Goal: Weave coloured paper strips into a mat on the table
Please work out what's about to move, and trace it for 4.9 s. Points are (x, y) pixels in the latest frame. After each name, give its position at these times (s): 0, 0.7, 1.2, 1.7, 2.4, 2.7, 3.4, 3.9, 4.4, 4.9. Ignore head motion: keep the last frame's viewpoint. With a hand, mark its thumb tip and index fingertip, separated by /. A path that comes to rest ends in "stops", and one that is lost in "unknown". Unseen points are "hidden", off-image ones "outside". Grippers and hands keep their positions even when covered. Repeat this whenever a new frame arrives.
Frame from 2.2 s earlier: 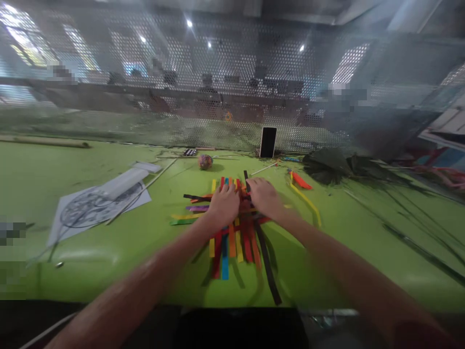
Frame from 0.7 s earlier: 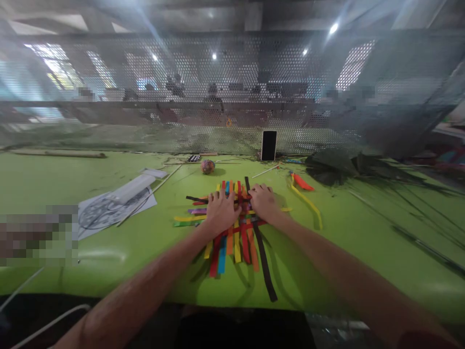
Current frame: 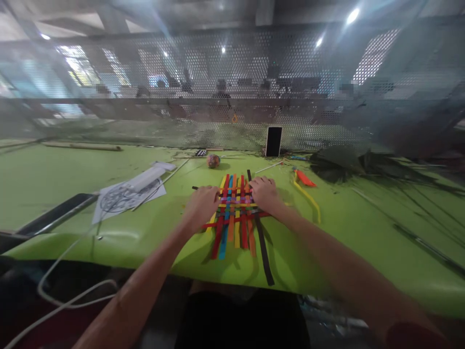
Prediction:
left hand: (217, 196)/(220, 198) (209, 216)/(218, 203) (213, 217)/(219, 204) (213, 211)/(217, 202) (210, 218)/(218, 213) (210, 216)/(219, 214) (214, 217)/(223, 205) (212, 218)/(223, 207) (215, 217)/(222, 206) (216, 217)/(224, 203)
right hand: (255, 188)/(250, 186) (258, 201)/(250, 197) (254, 209)/(249, 203) (253, 207)/(250, 202) (261, 217)/(255, 216) (261, 218)/(254, 216) (260, 207)/(250, 205) (256, 208)/(251, 203) stops

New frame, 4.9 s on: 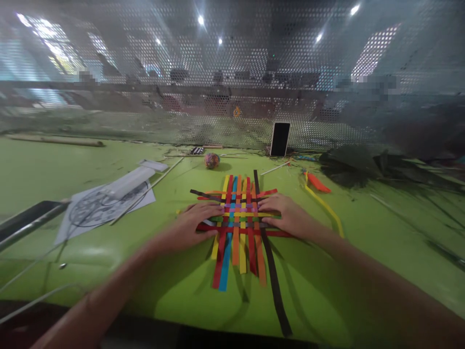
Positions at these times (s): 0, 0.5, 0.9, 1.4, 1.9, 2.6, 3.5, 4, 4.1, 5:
left hand: (217, 230)/(226, 212) (217, 220)/(224, 213) (236, 199)/(237, 193) (233, 200)/(235, 196) (234, 201)/(234, 199) (235, 203)/(242, 196) (236, 204)/(240, 198) (236, 203)/(241, 198) (236, 203)/(241, 198) (195, 179)/(208, 170)
right hand: (261, 220)/(257, 211) (265, 200)/(259, 202) (263, 196)/(258, 194) (261, 196)/(256, 193) (261, 196)/(253, 194) (261, 195)/(254, 194) (255, 202)/(252, 193) (259, 197)/(252, 196) (259, 197)/(252, 196) (319, 198)/(319, 199)

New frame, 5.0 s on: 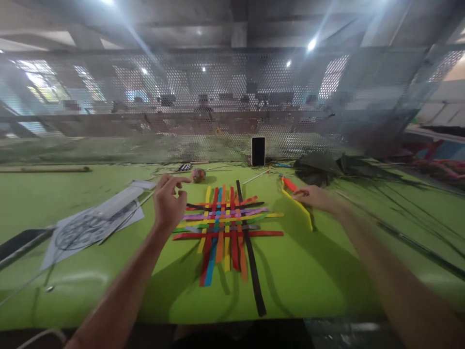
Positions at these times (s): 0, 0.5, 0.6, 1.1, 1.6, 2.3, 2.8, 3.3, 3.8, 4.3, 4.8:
long yellow paper strip: (299, 204) (296, 192) (293, 192) (296, 191) (299, 185) (281, 198) (279, 204) (281, 208) (263, 215) (237, 210) (232, 209)
left hand: (180, 191)/(191, 182) (190, 209)/(207, 202) (190, 211)/(207, 205) (230, 206)/(239, 210) (244, 194)/(250, 198) (237, 234)/(245, 236) (237, 235)/(246, 238) (235, 235)/(246, 238) (242, 217)/(245, 215) (234, 200)/(237, 210) (227, 200)/(227, 209)
right hand: (293, 198)/(293, 198) (290, 189)/(290, 186) (289, 189)/(291, 187) (284, 186)/(285, 191) (295, 177)/(296, 180) (275, 193)/(283, 205) (272, 197)/(279, 208) (270, 199)/(276, 208) (253, 211)/(255, 217) (252, 223)/(258, 224) (258, 215)/(258, 217)

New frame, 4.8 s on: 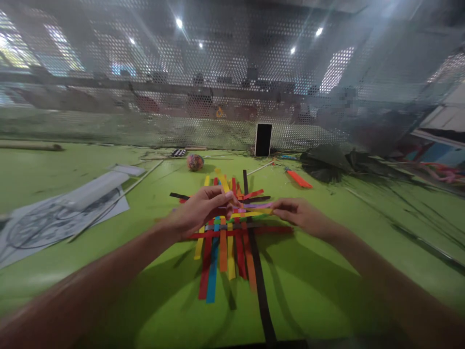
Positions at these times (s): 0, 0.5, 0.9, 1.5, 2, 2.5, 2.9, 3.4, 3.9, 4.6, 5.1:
long yellow paper strip: (243, 206) (249, 197) (255, 196) (249, 197) (248, 198) (241, 211) (246, 201) (239, 230) (242, 213) (249, 190) (258, 175)
left hand: (238, 195)/(235, 205) (229, 189)/(220, 195) (230, 195)/(215, 203) (220, 195)/(206, 210) (214, 199)/(217, 210) (213, 200)/(216, 217) (226, 190)/(224, 197) (227, 205)/(226, 216) (223, 195)/(225, 204) (215, 181)/(214, 188) (207, 178)/(205, 185)
right hand: (270, 212)/(267, 214) (273, 207)/(272, 205) (279, 198)/(276, 196) (275, 202)/(272, 203) (276, 203)/(273, 206) (265, 230)/(265, 237) (266, 224)/(267, 232) (271, 221)/(259, 217) (270, 218)/(258, 214) (290, 206)/(283, 205) (301, 200)/(295, 197)

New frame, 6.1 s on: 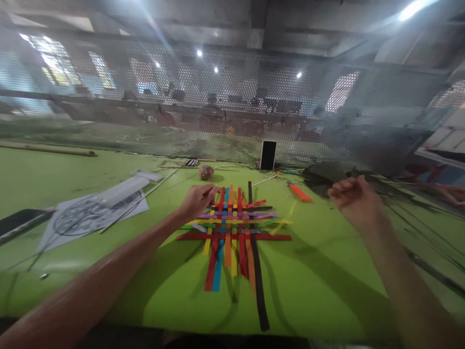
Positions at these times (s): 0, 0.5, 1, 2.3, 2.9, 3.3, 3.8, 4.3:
long yellow paper strip: (292, 211) (320, 265) (268, 178) (279, 215) (257, 198) (251, 203) (254, 196) (259, 182)
left hand: (218, 188)/(216, 199) (225, 198)/(217, 210) (235, 206)/(231, 214) (241, 219)/(238, 223) (251, 196)/(253, 203) (248, 196)/(246, 203) (252, 197)/(243, 205) (236, 189)/(232, 194)
right hand: (358, 172)/(353, 188) (293, 199)/(290, 206) (254, 135)/(247, 149) (271, 213)/(251, 202) (262, 198)/(264, 206) (254, 200)/(254, 204) (262, 191)/(262, 196) (276, 178)/(280, 191)

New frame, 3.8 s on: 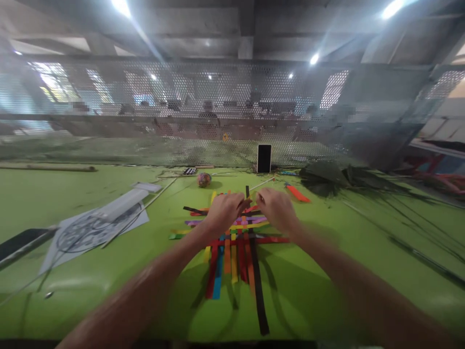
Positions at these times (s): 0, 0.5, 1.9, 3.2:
long yellow paper strip: (251, 200) (255, 185) (288, 199) (204, 171)
left hand: (248, 201)/(240, 210) (232, 194)/(229, 200) (239, 204)/(237, 210) (219, 191)/(213, 201)
right hand: (257, 194)/(258, 200) (270, 181)/(276, 193) (299, 167)/(297, 169) unknown

